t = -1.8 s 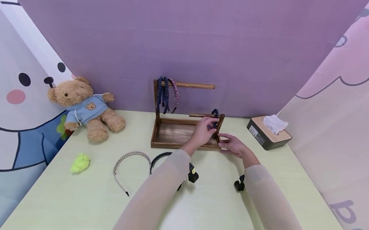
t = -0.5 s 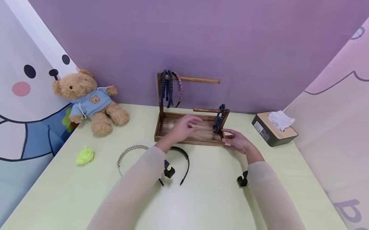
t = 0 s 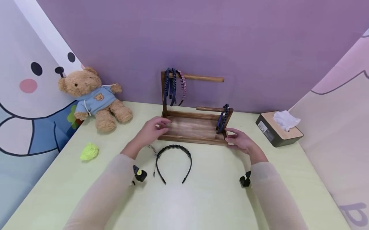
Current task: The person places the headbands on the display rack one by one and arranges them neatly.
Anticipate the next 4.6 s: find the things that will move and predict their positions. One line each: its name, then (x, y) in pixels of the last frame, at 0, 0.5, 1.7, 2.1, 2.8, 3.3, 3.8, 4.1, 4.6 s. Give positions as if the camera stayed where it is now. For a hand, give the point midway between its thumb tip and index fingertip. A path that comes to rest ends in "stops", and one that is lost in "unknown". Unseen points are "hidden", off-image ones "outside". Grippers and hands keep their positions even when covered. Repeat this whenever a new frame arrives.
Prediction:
pale pink beaded headband: (144, 157) (144, 157) (138, 160) (138, 159) (138, 157) (138, 151) (137, 135) (142, 127) (158, 125)
left hand: (167, 126) (133, 135) (125, 153) (126, 151) (124, 148) (123, 144) (127, 134) (130, 129) (150, 128)

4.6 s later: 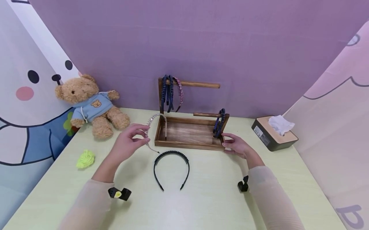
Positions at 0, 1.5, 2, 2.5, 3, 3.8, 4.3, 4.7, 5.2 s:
pale pink beaded headband: (156, 130) (202, 121) (210, 123) (215, 123) stops
left hand: (148, 134) (205, 122) (211, 123) (215, 124) (217, 125) (203, 125) (182, 130) (167, 139) (160, 151)

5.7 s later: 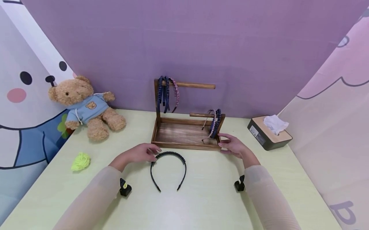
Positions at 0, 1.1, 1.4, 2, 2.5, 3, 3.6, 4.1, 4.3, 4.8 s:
black toothed headband: (168, 168) (169, 170) (170, 170) (171, 169) (176, 163) (178, 139) (181, 126) (191, 121) (195, 120) (200, 122)
left hand: (158, 156) (159, 159) (159, 159) (162, 156) (166, 152) (168, 138) (174, 126) (187, 122) (193, 122) (202, 122)

